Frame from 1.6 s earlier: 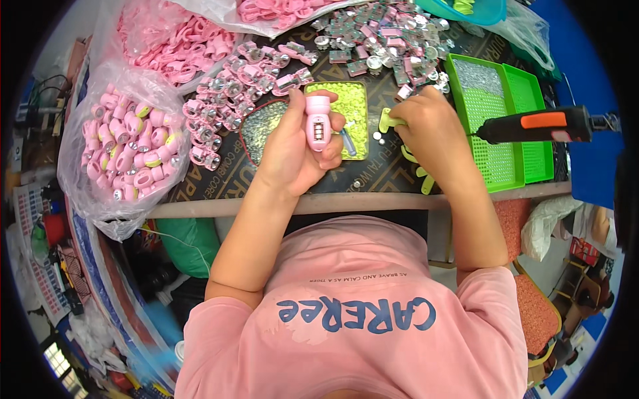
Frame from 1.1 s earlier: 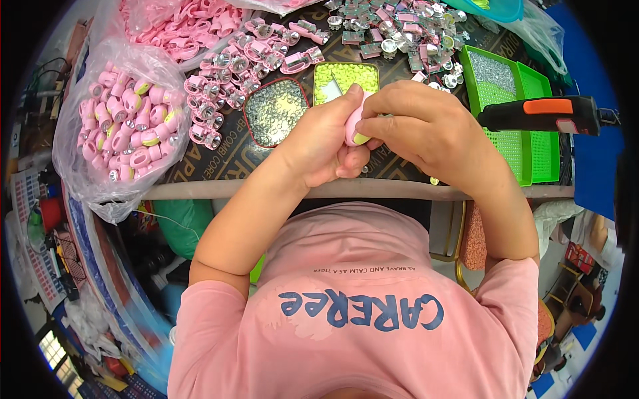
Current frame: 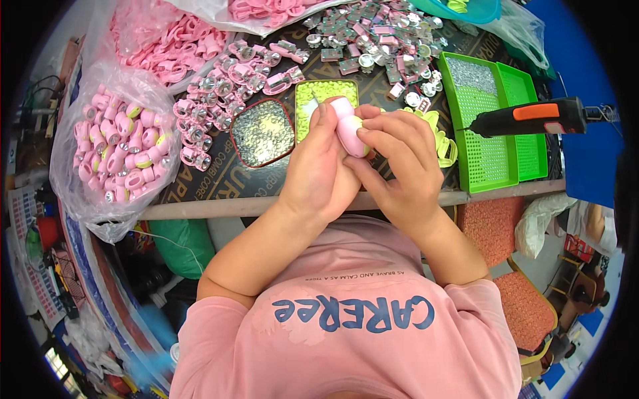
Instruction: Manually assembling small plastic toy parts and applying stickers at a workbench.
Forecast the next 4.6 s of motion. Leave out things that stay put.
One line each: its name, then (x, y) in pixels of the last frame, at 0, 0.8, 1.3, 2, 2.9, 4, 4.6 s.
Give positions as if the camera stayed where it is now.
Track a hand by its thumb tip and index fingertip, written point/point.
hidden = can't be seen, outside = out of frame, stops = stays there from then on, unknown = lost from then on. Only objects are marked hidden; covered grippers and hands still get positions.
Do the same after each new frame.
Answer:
pink toy flashlight: (349, 128) (395, 180) (404, 189) (399, 184) (402, 183) (391, 184) (390, 186)
lime oval battery cover: (360, 133) (395, 164) (410, 180) hidden hidden (400, 178) (398, 179)
black and orange electric screwdriver: (529, 118) (524, 112) (562, 170) (555, 169) (519, 179) (584, 166) (578, 171)
left hand: (325, 104)/(348, 103) (378, 193)/(401, 166) (389, 201)/(398, 187) (389, 197)/(397, 181) (391, 196)/(404, 171) (381, 204)/(395, 195) (377, 202)/(396, 195)
right hand: (362, 156)/(368, 134) (545, 121)/(538, 80) (543, 146)/(553, 146) (540, 144)/(546, 146) (463, 155)/(490, 155) (573, 139)/(574, 152) (568, 145)/(569, 155)

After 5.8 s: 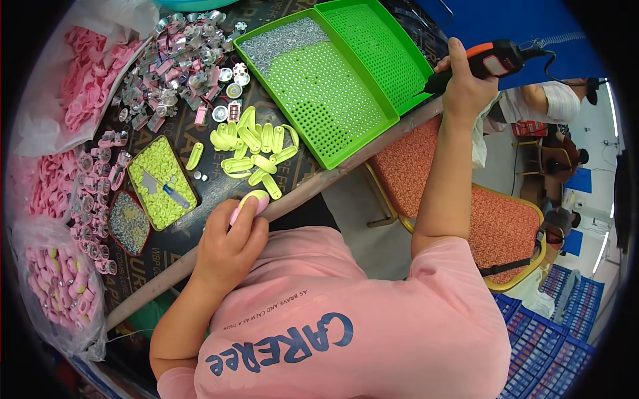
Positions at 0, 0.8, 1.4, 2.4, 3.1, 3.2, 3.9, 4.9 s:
black and orange electric screwdriver: (474, 66) (486, 73) (91, 295) (88, 268) (86, 259) (86, 259) (98, 255) (82, 273)
left hand: (254, 229)/(260, 221) (253, 231)/(259, 222) (269, 223)/(270, 207) (269, 225)/(266, 207) (269, 225)/(266, 207) (269, 225)/(266, 206) (269, 226)/(267, 208) (271, 230)/(267, 207)
right hand: (452, 41)/(458, 52) (466, 43)/(476, 53) (200, 154)/(218, 124) (178, 149)/(189, 127) (179, 143)/(194, 124) (179, 143)/(194, 124) (193, 155)/(214, 131) (195, 180)/(200, 159)

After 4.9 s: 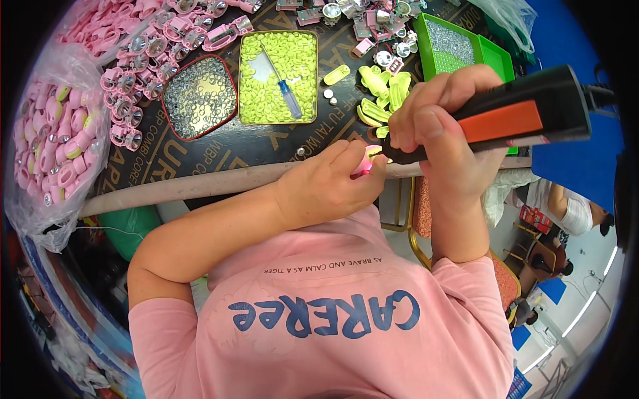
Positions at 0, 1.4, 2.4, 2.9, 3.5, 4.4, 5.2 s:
pink toy flashlight: (365, 162) (314, 119) hidden hidden hidden hidden hidden
black and orange electric screwdriver: (489, 118) (512, 95) stops
pink flashlight half with reflector: (228, 34) (228, 34) (228, 34) (228, 34) (212, 54) (188, 92) (202, 72)
left hand: (362, 189)/(378, 167) (303, 148)/(300, 89) unknown
right hand: (416, 109)/(448, 102) (326, 155)/(360, 73) outside/(494, 388) outside (320, 33)/(319, 25) (274, 69)/(273, 68) (249, 93)/(245, 78)

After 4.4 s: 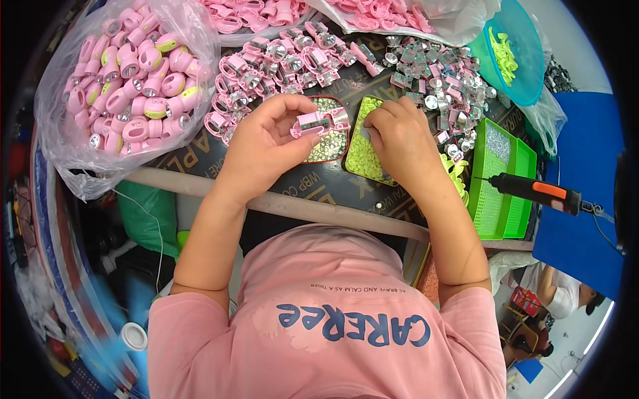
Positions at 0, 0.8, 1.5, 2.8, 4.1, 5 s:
pink flashlight half with reflector: (321, 123) (349, 117) (348, 133) (328, 133) (353, 170) (365, 172)
pink flashlight outer shell half: hidden hidden hidden (404, 69) (354, 160) (366, 155)
left hand: (318, 136)/(315, 107) (345, 129)/(340, 103) (343, 150)/(347, 118) (324, 151)/(329, 113) (344, 184)/(349, 137) (353, 166)/(364, 125)
right hand: (375, 129)/(374, 128) (368, 147)/(372, 136) (378, 148)/(372, 140) (417, 65)/(401, 43) (376, 186)/(381, 162) (372, 183)/(381, 149)

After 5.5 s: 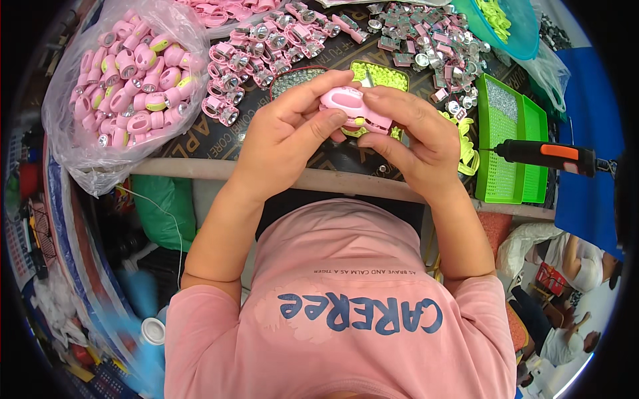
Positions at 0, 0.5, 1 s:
pink flashlight half with reflector: (356, 123) (353, 116) (381, 117)
pink flashlight outer shell half: (355, 106) (351, 101) (381, 104)
small lime switch button: (359, 122) (356, 114) (386, 116)
left hand: (339, 113)/(344, 70) (334, 107)/(340, 71) (306, 109)/(315, 96)
right hand: (366, 138)/(366, 97) (359, 131)/(358, 88) (379, 126)/(383, 91)

